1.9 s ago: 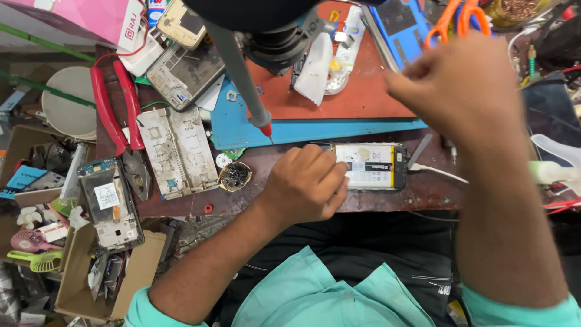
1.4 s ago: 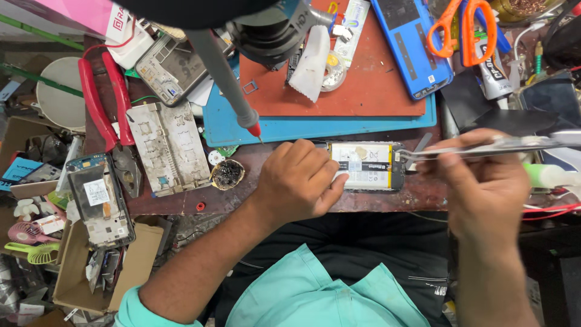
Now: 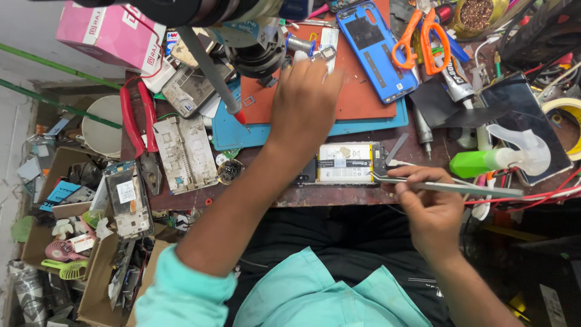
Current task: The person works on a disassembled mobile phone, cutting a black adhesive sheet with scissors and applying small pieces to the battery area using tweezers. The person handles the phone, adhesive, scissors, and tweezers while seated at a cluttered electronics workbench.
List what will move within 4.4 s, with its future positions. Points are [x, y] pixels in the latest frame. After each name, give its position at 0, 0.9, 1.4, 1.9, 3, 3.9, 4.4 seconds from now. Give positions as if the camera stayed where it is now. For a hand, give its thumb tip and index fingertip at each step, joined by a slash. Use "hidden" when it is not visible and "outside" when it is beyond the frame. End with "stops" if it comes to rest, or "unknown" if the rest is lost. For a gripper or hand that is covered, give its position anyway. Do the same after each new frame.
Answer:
curved metal tweezers: [449, 187] [405, 164] [412, 166] [420, 170] [392, 176] [394, 181] [393, 177]
left hand: [331, 88]/[331, 88] [323, 153]/[327, 138] [339, 155]/[331, 155] [343, 153]/[339, 157] [345, 163]/[339, 158] [350, 171]/[346, 161] [333, 155]/[328, 152]
right hand: [399, 187]/[411, 178] [376, 162]/[401, 152] [379, 162]/[405, 150] [381, 163]/[409, 152] [359, 172]/[375, 165] [362, 170]/[384, 170] [373, 160]/[380, 143]

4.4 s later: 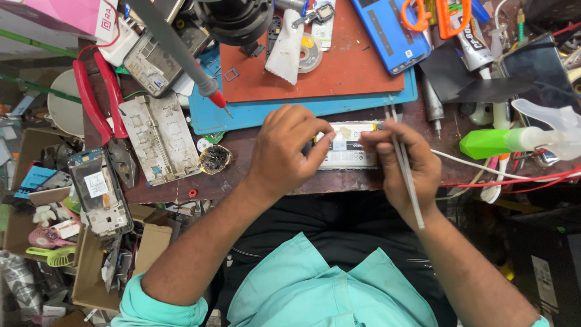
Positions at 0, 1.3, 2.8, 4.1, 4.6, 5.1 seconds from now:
curved metal tweezers: [405, 165] [412, 131] [407, 132] [414, 135] stops
left hand: [333, 139]/[328, 136] [315, 127]/[310, 125] [316, 135]/[313, 133] [324, 142]/[318, 141] stops
right hand: [379, 143]/[387, 124] [371, 136]/[406, 124] [367, 137]/[399, 123] [372, 138]/[411, 130] stops

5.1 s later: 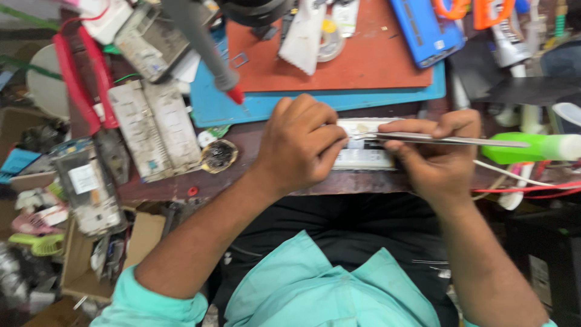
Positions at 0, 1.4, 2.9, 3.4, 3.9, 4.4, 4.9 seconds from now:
curved metal tweezers: [442, 140] [449, 138] [452, 137] [461, 137] [434, 184] [449, 171] [404, 186]
left hand: [341, 143]/[336, 141] [343, 140]/[338, 138] [344, 139]/[338, 138] [341, 137]/[338, 135] [343, 138]/[339, 133] [350, 143]/[342, 138] [352, 161]/[353, 155]
right hand: [392, 140]/[440, 133] [398, 139]/[446, 134] [400, 137]/[447, 132] [418, 131]/[465, 133] [392, 166]/[441, 170] [418, 154]/[420, 147] [366, 162]/[379, 149]

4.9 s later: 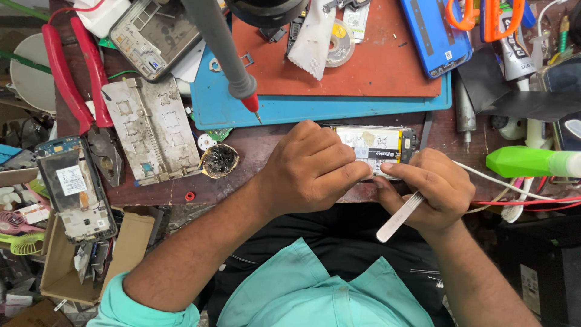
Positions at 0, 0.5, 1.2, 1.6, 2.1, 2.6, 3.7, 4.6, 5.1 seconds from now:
curved metal tweezers: [413, 202] [411, 202] [411, 201] [411, 200] [412, 199] [414, 205] [387, 203] [383, 201] [380, 201]
left hand: [361, 175]/[363, 169] [359, 175]/[364, 170] [364, 190]/[366, 178] [370, 193]/[367, 180] [358, 181]/[366, 174] [366, 179]/[363, 171] [362, 181]/[357, 172] stops
right hand: [373, 175]/[388, 162] [371, 176]/[385, 166] [375, 177]/[386, 166] [374, 179]/[385, 169] [382, 179]/[387, 164] [377, 173]/[394, 171] [364, 175]/[382, 170] stops

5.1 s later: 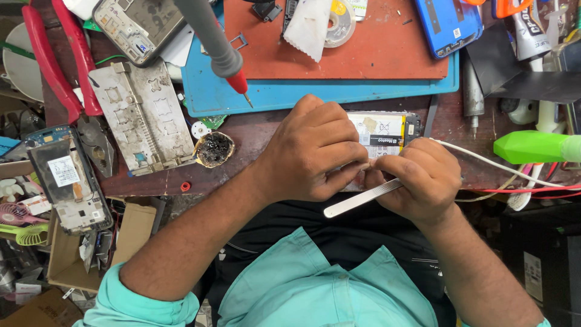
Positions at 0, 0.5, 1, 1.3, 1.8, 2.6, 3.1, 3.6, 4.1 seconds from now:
curved metal tweezers: [381, 189] [384, 190] [391, 193] [414, 191] [407, 192] stops
left hand: [361, 172]/[358, 160] [363, 170]/[361, 159] [365, 168]/[364, 159] [357, 169]/[369, 162] [358, 173]/[369, 164] stops
right hand: [368, 162]/[383, 161] [368, 160]/[384, 159] [373, 162]/[400, 160] [389, 164]/[398, 147] [381, 166]/[386, 157] stops

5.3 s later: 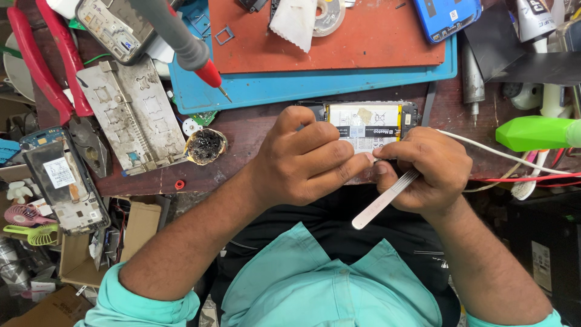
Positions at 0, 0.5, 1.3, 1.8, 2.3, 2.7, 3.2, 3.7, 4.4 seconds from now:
curved metal tweezers: [399, 184] [397, 181] [398, 181] [488, 177] [440, 159] [456, 157] [459, 157] [468, 127] [449, 140]
left hand: [357, 168]/[363, 160] [353, 165]/[364, 157] [369, 158]/[364, 145] [354, 136]/[344, 134] [353, 122]/[345, 118] [349, 128]/[344, 127] [352, 140]/[346, 131] [348, 128]/[348, 127] [353, 132]/[343, 126]
right hand: [376, 156]/[382, 150] [375, 155]/[382, 148] [374, 152]/[385, 147] [473, 153]/[436, 122] [394, 135]/[404, 110] [397, 134]/[405, 122] [393, 137]/[403, 125] [419, 133]/[455, 100] [397, 136]/[433, 122]

